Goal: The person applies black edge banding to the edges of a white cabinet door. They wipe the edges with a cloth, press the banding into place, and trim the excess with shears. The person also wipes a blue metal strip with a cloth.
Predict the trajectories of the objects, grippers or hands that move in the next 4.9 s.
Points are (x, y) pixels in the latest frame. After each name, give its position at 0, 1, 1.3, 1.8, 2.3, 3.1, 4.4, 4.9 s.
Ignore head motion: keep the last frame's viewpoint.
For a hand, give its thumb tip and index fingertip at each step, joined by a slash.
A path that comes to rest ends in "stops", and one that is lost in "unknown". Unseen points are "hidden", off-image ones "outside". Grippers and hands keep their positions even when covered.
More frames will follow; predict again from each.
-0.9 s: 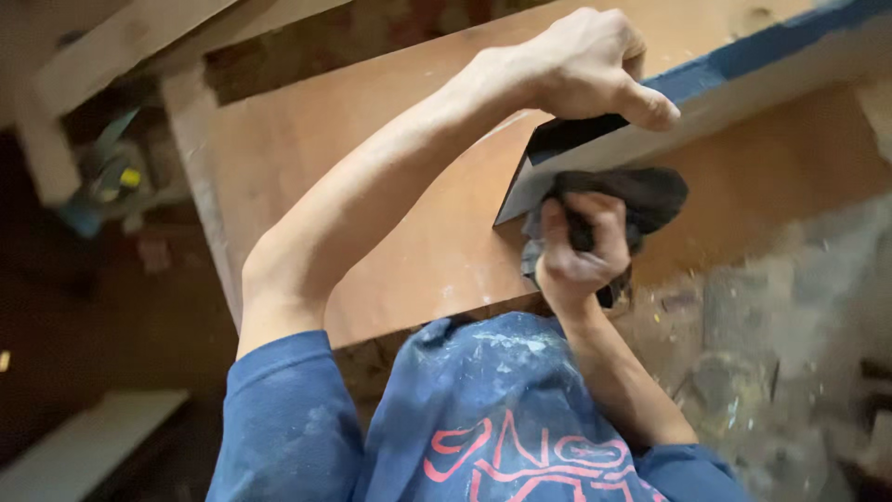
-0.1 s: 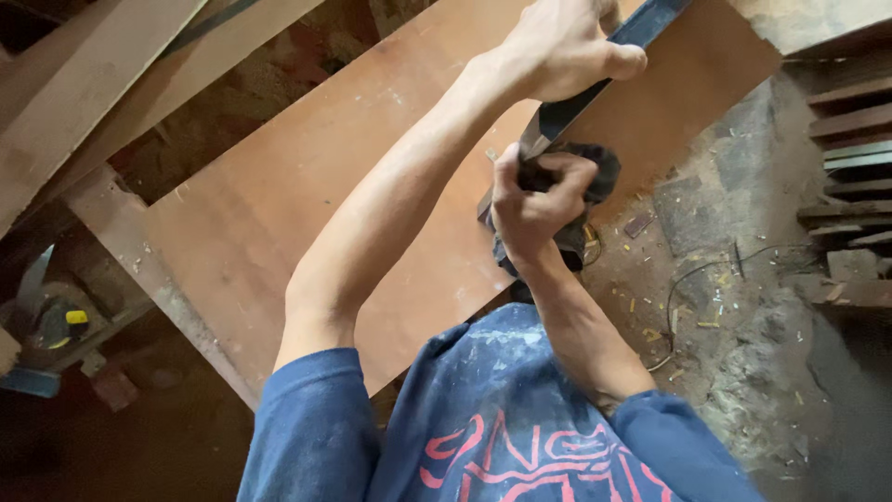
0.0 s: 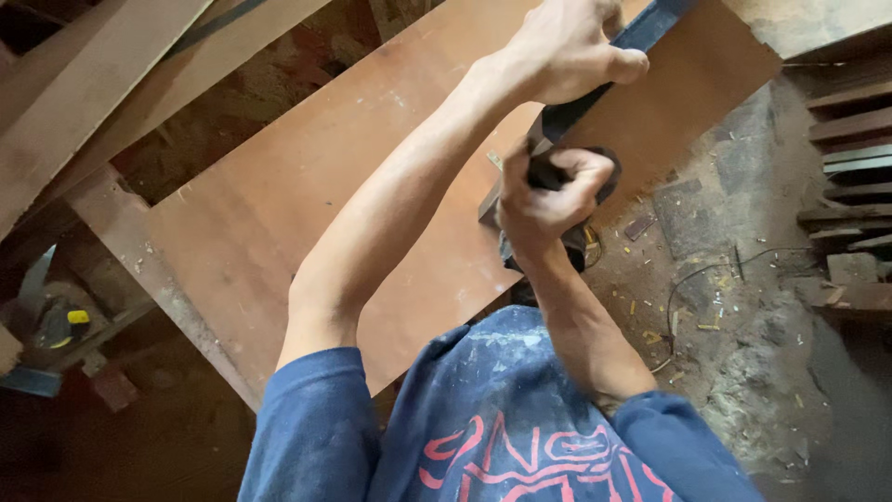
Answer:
white cabinet door with black edging: (616, 70) outside outside outside (728, 1) (582, 102) outside (707, 20)
black cloth: (571, 206) (568, 222) (568, 222) (568, 222) (568, 222) (568, 222) (483, 238) outside
left hand: (630, 69)/(595, 52) (541, 128)/(523, 115) (541, 127)/(529, 117) (537, 127)/(530, 112) (547, 128)/(529, 118) (541, 137)/(521, 123) (562, 52)/(529, 41) (603, 55)/(561, 29)
right hand: (516, 150)/(553, 164) (592, 78)/(589, 46) (595, 82)/(589, 55) (596, 84)/(587, 55) (600, 82)/(591, 52) (612, 80)/(593, 42) (581, 191)/(573, 172) (732, 31)/(705, 28)

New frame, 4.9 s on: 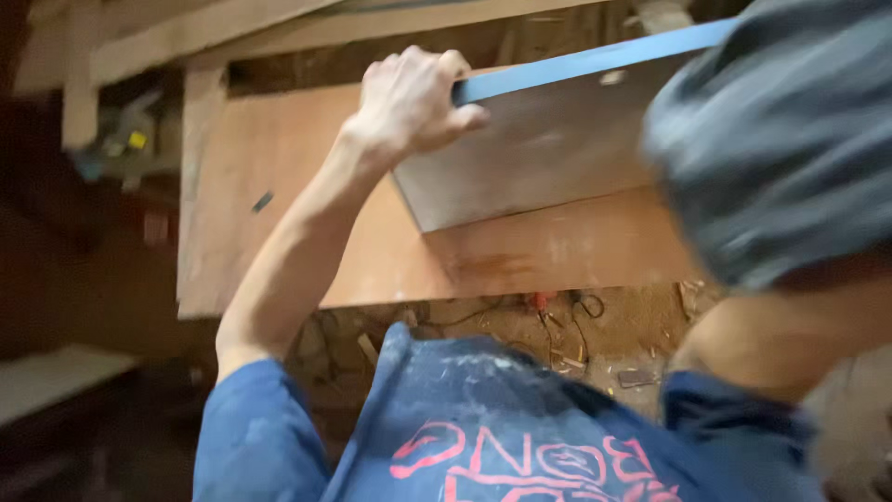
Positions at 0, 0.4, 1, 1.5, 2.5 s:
white cabinet door with black edging: (585, 139) (504, 146) (540, 128) (586, 241) (646, 314)
black cloth: (780, 139) (472, 23) (289, 163) stops
left hand: (476, 119)/(456, 86) (420, 135)/(397, 61) (427, 155)/(419, 123) (451, 341)/(459, 322) (474, 376)/(488, 349)
right hand: (563, 144)/(558, 136) (396, 108)/(402, 101) (680, 79)/(737, 88) (645, 281)/(667, 274) (598, 386)/(609, 375)

